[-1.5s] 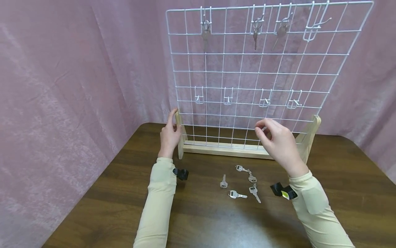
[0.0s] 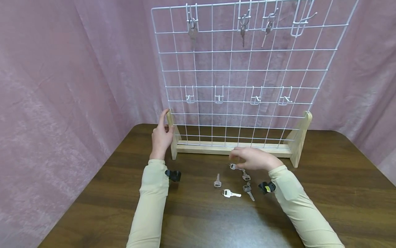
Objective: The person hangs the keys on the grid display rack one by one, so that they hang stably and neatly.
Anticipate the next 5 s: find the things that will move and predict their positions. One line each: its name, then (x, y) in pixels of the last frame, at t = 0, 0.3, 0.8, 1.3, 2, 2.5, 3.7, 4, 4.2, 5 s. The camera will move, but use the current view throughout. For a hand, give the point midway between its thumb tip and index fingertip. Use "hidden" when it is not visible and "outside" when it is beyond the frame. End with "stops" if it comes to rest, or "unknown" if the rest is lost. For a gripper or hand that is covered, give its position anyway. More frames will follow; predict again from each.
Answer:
silver key with ring: (234, 167) (234, 167) (234, 167) (234, 167) (234, 167) (234, 167) (239, 160) (243, 154) (242, 150) (252, 145)
right hand: (231, 164) (229, 166) (231, 173) (230, 174) (239, 164) (228, 167) (236, 157) (238, 150) (239, 145) (247, 135)

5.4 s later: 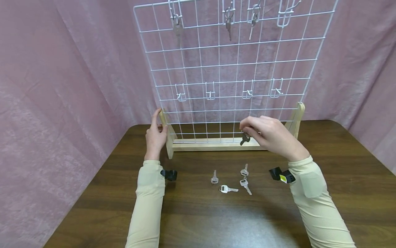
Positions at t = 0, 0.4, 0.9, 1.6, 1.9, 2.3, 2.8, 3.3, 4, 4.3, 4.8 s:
silver key with ring: (245, 138) (245, 139) (247, 141) (245, 143) (247, 138) (248, 133) (267, 106) (279, 62) (296, 20) (292, 24) (284, 25)
right hand: (241, 130) (242, 130) (241, 132) (240, 133) (242, 129) (245, 122) (267, 94) (281, 40) outside (298, 3) (290, 9)

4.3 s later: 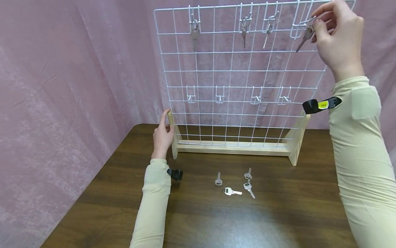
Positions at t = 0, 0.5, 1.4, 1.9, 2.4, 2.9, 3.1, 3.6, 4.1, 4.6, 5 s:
silver key with ring: (306, 37) (298, 37) stops
right hand: (314, 17) (306, 23) (306, 50) (264, 108) (248, 133) (232, 146) (224, 153) (213, 176) (218, 185) (214, 179) (216, 173)

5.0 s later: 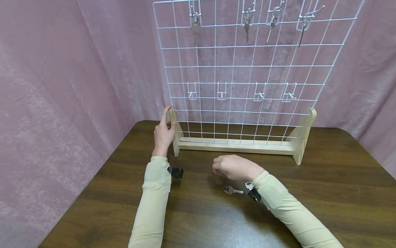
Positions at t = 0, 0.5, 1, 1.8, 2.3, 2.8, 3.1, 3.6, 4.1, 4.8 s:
silver key with ring: (219, 173) (220, 164) (226, 151) (234, 140) (231, 142) (217, 133) (207, 122) (195, 104) (193, 105) (191, 102)
right hand: (218, 171) (217, 157) (222, 147) (231, 132) (228, 134) (213, 124) (201, 112) (190, 93) (188, 94) (190, 97)

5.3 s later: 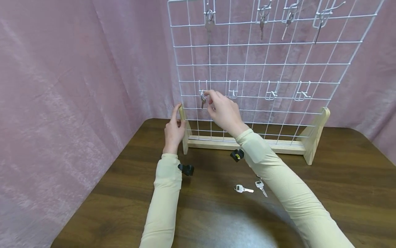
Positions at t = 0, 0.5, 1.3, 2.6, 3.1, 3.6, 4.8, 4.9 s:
silver key with ring: (243, 189) (243, 189) (243, 189) (243, 190) (244, 190) (241, 186) (248, 164) (248, 159)
right hand: (205, 101) (213, 130) (223, 164) (239, 187) (239, 188) (239, 185) (237, 160) (241, 154)

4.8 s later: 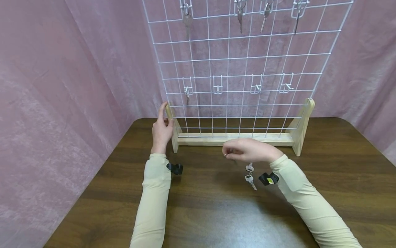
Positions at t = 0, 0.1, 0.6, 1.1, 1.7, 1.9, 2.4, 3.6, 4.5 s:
silver key with ring: (235, 161) (235, 155) (241, 143) (242, 141) (243, 141) (241, 142) (241, 140) (216, 98) (217, 97)
right hand: (225, 157) (228, 151) (238, 140) (240, 136) (240, 135) (239, 135) (238, 131) (214, 92) (216, 92)

